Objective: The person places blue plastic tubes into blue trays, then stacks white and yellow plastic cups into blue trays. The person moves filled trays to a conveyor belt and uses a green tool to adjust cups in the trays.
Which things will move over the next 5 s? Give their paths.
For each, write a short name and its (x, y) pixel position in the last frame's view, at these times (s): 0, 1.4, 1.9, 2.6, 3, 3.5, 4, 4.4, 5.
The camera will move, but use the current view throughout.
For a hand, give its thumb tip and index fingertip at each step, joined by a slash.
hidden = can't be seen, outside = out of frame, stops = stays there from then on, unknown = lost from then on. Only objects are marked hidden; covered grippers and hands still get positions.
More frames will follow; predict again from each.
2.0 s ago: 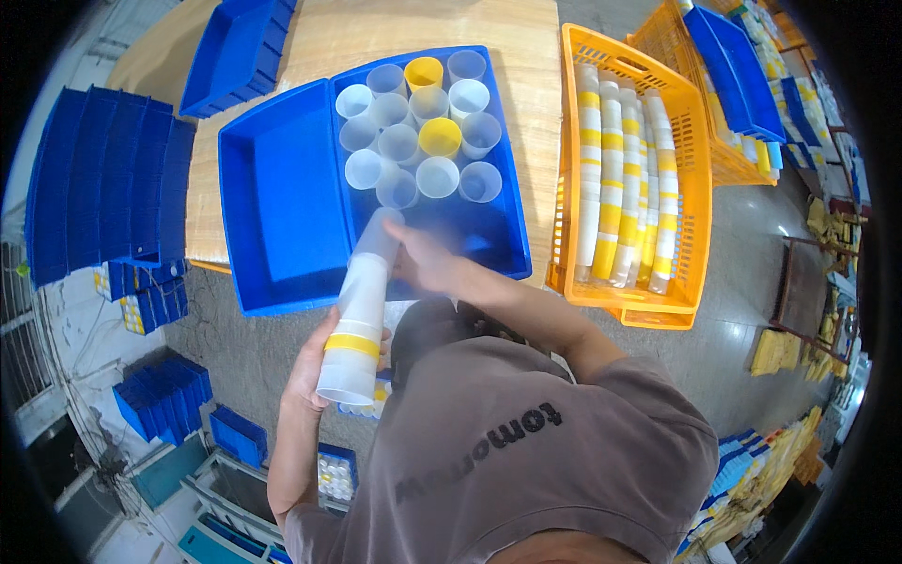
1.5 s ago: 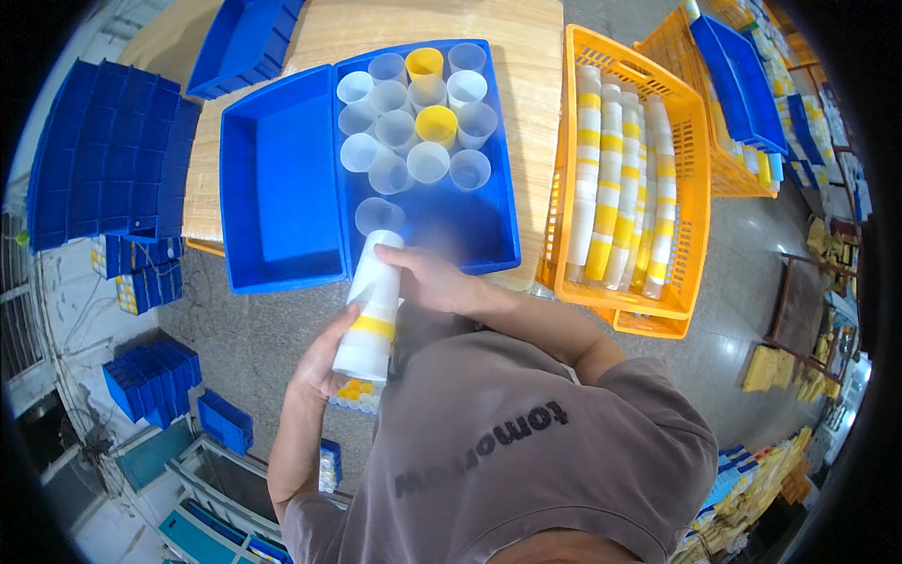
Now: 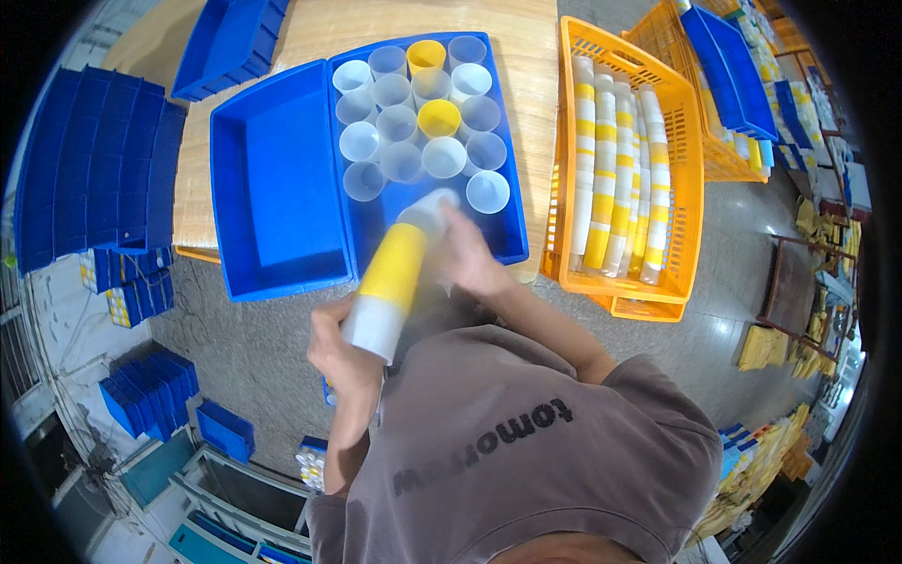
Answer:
long stack of white and yellow cups: (584, 155) (599, 140) (606, 139) (315, 389) (284, 414) (315, 408) (336, 400) (351, 402) (350, 392)
left hand: (368, 312)/(350, 302) (455, 235)/(453, 235) (438, 224)/(439, 226) (464, 293)/(464, 295) (353, 324)/(371, 314) (349, 278)/(368, 273) (373, 265)/(393, 255) (397, 281)/(391, 274) (410, 252)/(418, 255)
right hand: (443, 197)/(420, 206) (568, 222)/(580, 214) (576, 231)/(586, 217) (476, 282)/(497, 251) (401, 256)/(369, 255) (366, 201)/(341, 211) (373, 166)/(350, 182) (362, 178)/(352, 191) (387, 157)/(366, 168)

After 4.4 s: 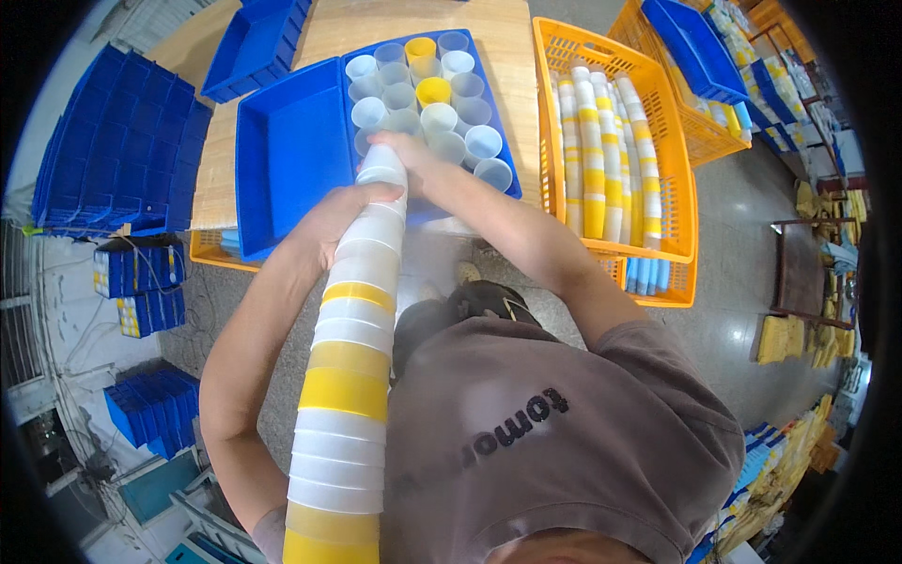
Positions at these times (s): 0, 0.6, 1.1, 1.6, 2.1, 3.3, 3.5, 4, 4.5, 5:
long stack of white and yellow cups: (352, 338) (351, 318) (340, 317) (338, 353) (326, 380) (256, 301) (268, 251) (223, 207) (229, 225) (227, 247)
left hand: (398, 182)/(394, 198) (408, 148)/(417, 169) (378, 148)/(398, 178) (345, 205)/(374, 223) (322, 238)/(358, 253) (243, 192)/(278, 197) (248, 138)/(271, 142) (242, 112)/(267, 124) (235, 137)/(262, 146) (226, 149)/(250, 164)
right hand: (370, 128)/(362, 147) (391, 106)/(374, 122) (442, 89)/(452, 77) (392, 196)/(361, 178) (383, 211)/(354, 185) (339, 174)/(346, 138) (291, 111)/(274, 136) (317, 84)/(296, 101) (274, 108)/(271, 126) (284, 121)/(271, 139)

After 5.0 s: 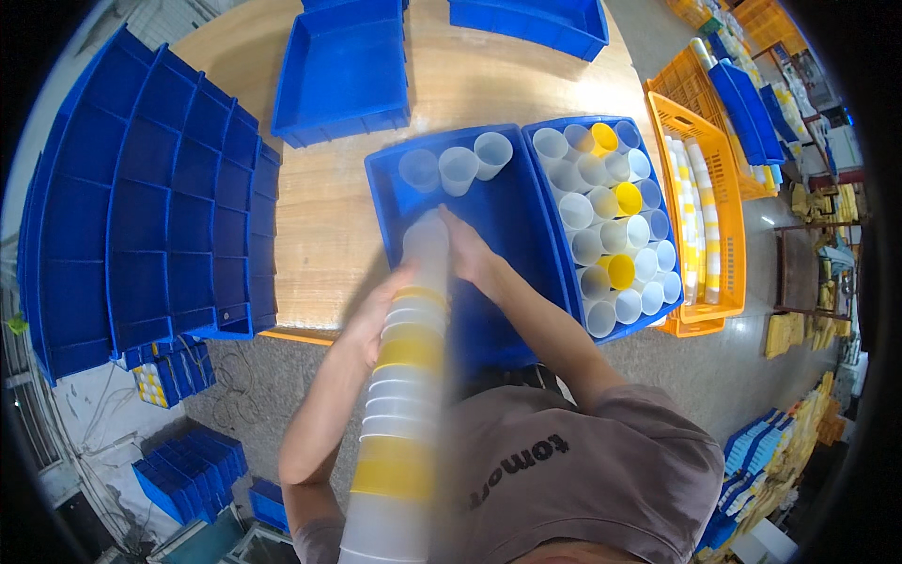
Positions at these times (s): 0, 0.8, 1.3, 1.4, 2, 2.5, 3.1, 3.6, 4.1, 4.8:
long stack of white and yellow cups: (407, 381) (420, 367) (416, 372) (409, 373) (400, 386) (394, 394) (428, 373) (407, 387) (416, 402) (440, 417)
left hand: (405, 254)/(437, 274) (445, 255)/(461, 274) (436, 267)/(455, 286) (430, 267)/(447, 285) (415, 280)/(433, 301) (404, 302)/(427, 320) (448, 316)/(461, 333) (438, 336)/(434, 340) (442, 362)/(442, 361) (443, 375)/(458, 375)
right hand: (440, 199)/(411, 217) (463, 223)/(436, 241) (459, 233)/(435, 240) (436, 236)/(417, 247) (440, 215)/(418, 229) (435, 245)/(412, 257) (453, 289)/(455, 261) (430, 294)/(419, 287) (447, 304)/(429, 309) (451, 323)/(425, 330)

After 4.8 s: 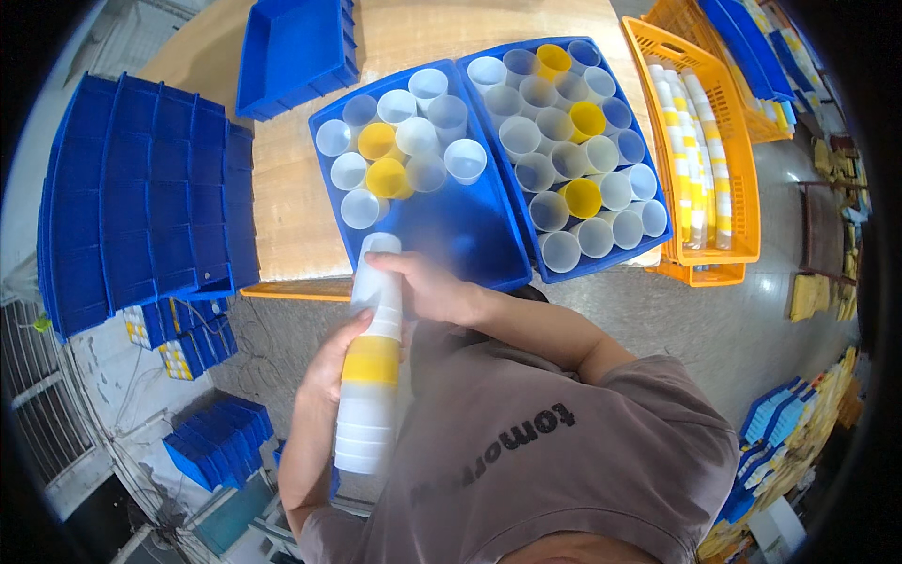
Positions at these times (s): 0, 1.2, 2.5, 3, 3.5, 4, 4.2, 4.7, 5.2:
long stack of white and yellow cups: (372, 352) (373, 351) (381, 331) (354, 386) (394, 355) (377, 301) (396, 335) hidden hidden
left hand: (365, 308)/(395, 311) (355, 330)/(389, 339) (362, 361)/(361, 342) (338, 399)/(321, 395) (360, 361)/(352, 345) (355, 298)/(356, 288) (357, 320)/(365, 307) (372, 263)/(358, 241) (542, 287)/(543, 281)
right hand: (376, 257)/(362, 268) (385, 262)/(371, 276) (397, 291)/(382, 296) (403, 270)/(395, 269) (431, 343)/(405, 312) (478, 295)/(487, 248) (429, 338)/(410, 298) (457, 288)/(457, 243) (629, 243)/(640, 225)

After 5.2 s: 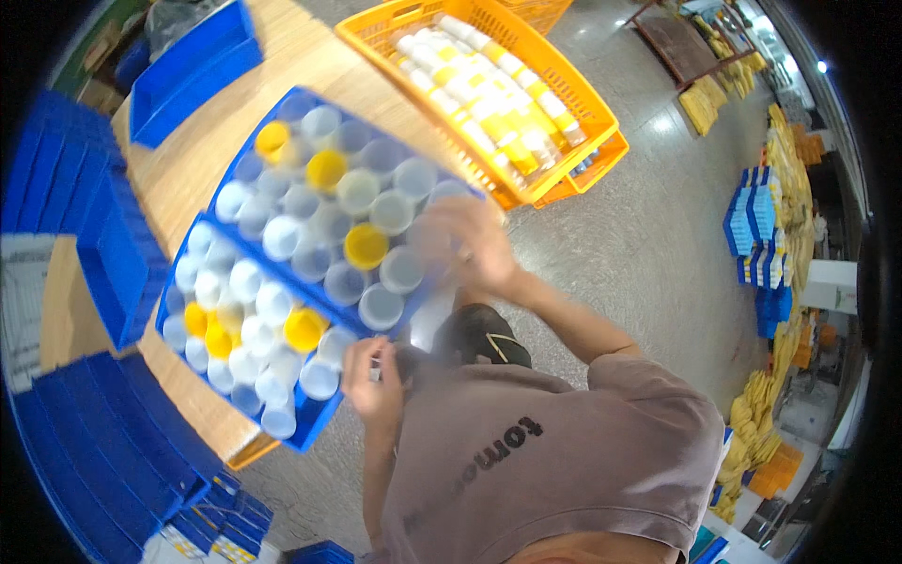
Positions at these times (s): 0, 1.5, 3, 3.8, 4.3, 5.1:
long stack of white and yellow cups: hidden (452, 517) outside (282, 439) (389, 108) (386, 156)
blue plastic tray: (345, 209) (345, 209) (345, 209) (345, 209) (345, 209) (344, 231)
blue plastic tray: (254, 331) (254, 331) (254, 331) (254, 331) (255, 322) (359, 205)
left hand: (387, 350)/(383, 344) (410, 398)/(412, 375) (328, 533)/(338, 510) (202, 426)/(203, 411) (238, 385)/(238, 379) (301, 279)/(285, 289)
right hand: (440, 247)/(435, 223) (420, 323)/(392, 293) (299, 440)/(255, 426) (363, 450)/(319, 392) (460, 185)/(452, 118) (417, 157)/(395, 143)

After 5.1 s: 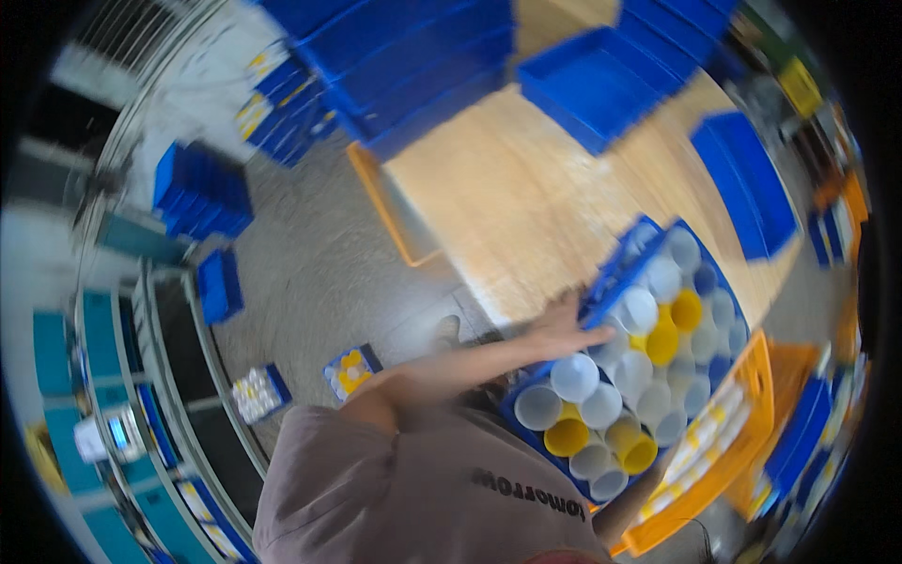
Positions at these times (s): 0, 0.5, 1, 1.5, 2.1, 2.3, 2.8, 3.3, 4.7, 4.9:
long stack of white and yellow cups: (673, 401) (652, 405) hidden hidden hidden hidden hidden hidden hidden hidden
blue plastic tray: (615, 345) (508, 311) (291, 232) (250, 157) (259, 103) (253, 105) (253, 105) hidden hidden hidden
blue plastic tray: (637, 367) (525, 326) (264, 229) (229, 146) (240, 99) (239, 100) (239, 100) hidden hidden hidden
left hand: (606, 332)/(585, 296) (444, 297)/(452, 259) (236, 235)/(253, 224) (214, 167)/(223, 175) (232, 120)/(235, 127) (264, 163)/(266, 171) (253, 338)/(260, 340) (306, 385)/(315, 380) (219, 491)/(216, 489) (204, 502)/(199, 502)
right hand: (655, 404)/(669, 386) (620, 375)/(635, 359) (314, 192)/(324, 199) (240, 112)/(244, 122) (254, 83)/(259, 84) (274, 100)/(280, 95) (240, 243)/(250, 243) (219, 323)/(221, 322) (209, 482)/(204, 484) (194, 491)/(190, 492)

